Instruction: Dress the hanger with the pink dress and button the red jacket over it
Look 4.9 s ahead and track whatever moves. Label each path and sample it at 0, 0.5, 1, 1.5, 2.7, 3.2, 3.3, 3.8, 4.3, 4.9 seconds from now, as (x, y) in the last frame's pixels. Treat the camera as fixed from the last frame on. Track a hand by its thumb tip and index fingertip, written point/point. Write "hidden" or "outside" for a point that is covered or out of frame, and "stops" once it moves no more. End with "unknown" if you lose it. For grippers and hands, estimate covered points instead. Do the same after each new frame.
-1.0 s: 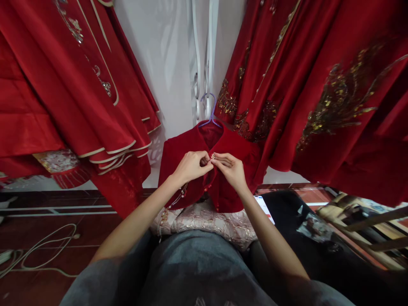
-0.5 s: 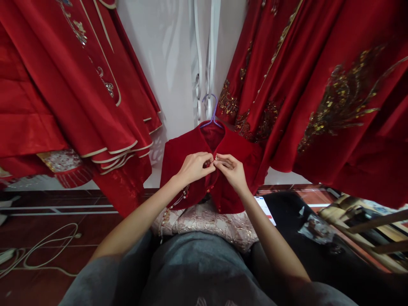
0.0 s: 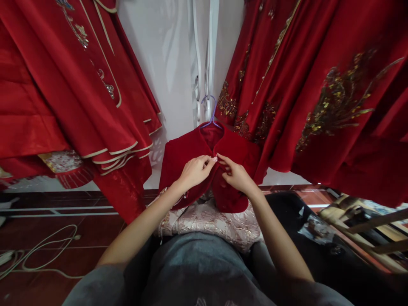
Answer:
left hand: (215, 160)/(214, 165) (189, 172)/(189, 170) (189, 175)/(187, 172) (191, 176)/(190, 174) (190, 177)/(193, 173) (188, 176)/(189, 173) (184, 180)/(187, 179) (185, 195)/(187, 195) (189, 195)/(192, 197) (191, 197)/(191, 197)
right hand: (226, 174)/(217, 156) (222, 182)/(222, 171) (198, 177)/(198, 175) (199, 176)/(202, 171) (196, 174)/(193, 172) (202, 179)/(200, 176) (205, 187)/(203, 186) (207, 203)/(206, 199) (209, 204)/(206, 200) (193, 197)/(192, 194)

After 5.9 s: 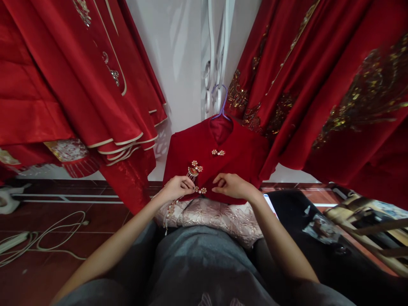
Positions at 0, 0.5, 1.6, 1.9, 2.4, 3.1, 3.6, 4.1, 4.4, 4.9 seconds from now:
red velvet jacket: (217, 160) (217, 160) (217, 159) (218, 159) (222, 158) (224, 159) (231, 150) (224, 139) (227, 163) (227, 163)
pink brocade dress: (207, 215) (207, 215) (207, 215) (207, 215) (207, 215) (207, 215) (207, 215) (207, 215) (215, 191) (215, 191)
left hand: (195, 192)/(194, 189) (204, 194)/(198, 193) (198, 171)/(198, 169) (200, 171)/(201, 169) (221, 152)/(218, 149) (221, 152)/(225, 154) (185, 140)/(188, 124) (178, 139)/(179, 137) (178, 128)/(182, 138) (177, 136)/(177, 135)
right hand: (213, 190)/(214, 185) (205, 194)/(205, 191) (219, 198)/(220, 192) (221, 201)/(221, 195) (225, 197)/(224, 195) (222, 182)/(222, 182) (227, 144)/(240, 140) (256, 126)/(260, 137) (264, 134)/(263, 142) (275, 144)/(272, 145)

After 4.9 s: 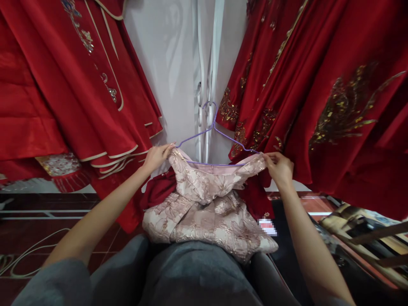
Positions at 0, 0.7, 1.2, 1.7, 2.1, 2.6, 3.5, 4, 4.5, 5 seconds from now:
pink brocade dress: (208, 204) (207, 212) (207, 214) (206, 214) (207, 214) (206, 212) (207, 213) (205, 206) stops
left hand: (172, 149)/(173, 148) (217, 173)/(214, 174) (213, 181)/(212, 184) (213, 181)/(213, 184) (213, 181)/(212, 184) (213, 177)/(213, 183) (214, 165)/(215, 171) (162, 156)/(161, 158) (163, 151)/(164, 153) (170, 143)/(172, 150)
right hand: (264, 156)/(263, 157) (242, 165)/(242, 167) (271, 161)/(270, 162) (272, 163)/(269, 165) (268, 157)/(267, 159) (256, 146)/(256, 146) (239, 147)/(238, 146) (244, 145)/(245, 145) stops

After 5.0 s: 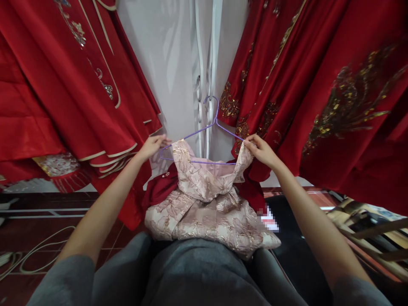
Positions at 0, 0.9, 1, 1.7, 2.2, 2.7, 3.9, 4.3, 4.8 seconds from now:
red velvet jacket: (163, 187) (207, 151) (206, 149) (208, 147) (211, 151) (214, 153) (212, 173) stops
pink brocade dress: (208, 202) (203, 226) stops
right hand: (244, 142)/(246, 144) (233, 130)/(233, 148) (226, 129)/(225, 146) (238, 139)/(236, 131) (277, 145)/(276, 141) (241, 165)/(241, 159) (216, 167)/(212, 159) (211, 164)/(211, 156) (211, 163)/(212, 155)

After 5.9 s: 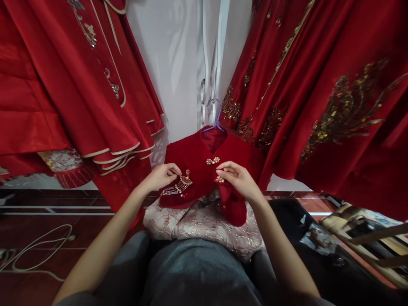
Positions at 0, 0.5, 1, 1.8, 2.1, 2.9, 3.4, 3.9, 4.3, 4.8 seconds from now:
left hand: (181, 175)/(181, 175) (189, 176)/(185, 175) (188, 177)/(186, 176) (190, 175)/(189, 173) (189, 175)/(190, 172) (192, 177)/(190, 174) (191, 178)/(191, 175) (181, 199)/(184, 192) (183, 209)/(191, 202) (193, 207)/(192, 204)
right hand: (218, 173)/(218, 170) (205, 178)/(205, 174) (200, 179)/(201, 177) (193, 175)/(194, 172) (194, 177)/(194, 172) (194, 177)/(192, 172) (194, 175)/(192, 171) (205, 197)/(206, 192) (201, 206)/(203, 200) (197, 201)/(197, 199)

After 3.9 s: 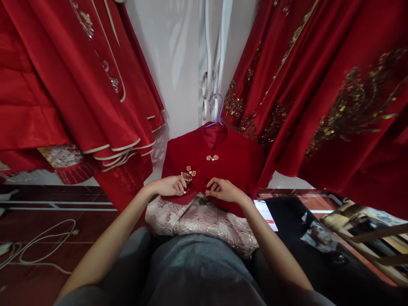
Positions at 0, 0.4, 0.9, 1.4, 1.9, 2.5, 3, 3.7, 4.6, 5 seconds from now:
left hand: (182, 196)/(185, 190) (184, 206)/(192, 199) (194, 204)/(194, 201) (196, 202)/(192, 198) (193, 199)/(194, 194) (197, 198)/(195, 195) (196, 197)/(195, 194) (189, 185)/(190, 183) (196, 198)/(193, 196) (192, 183)/(190, 180)
right hand: (207, 194)/(207, 190) (202, 203)/(205, 198) (199, 198)/(198, 196) (198, 196)/(194, 196) (198, 193)/(193, 189) (198, 190)/(193, 186) (197, 193)/(192, 188) (202, 192)/(199, 186) (199, 197)/(199, 193) (208, 204)/(208, 199)

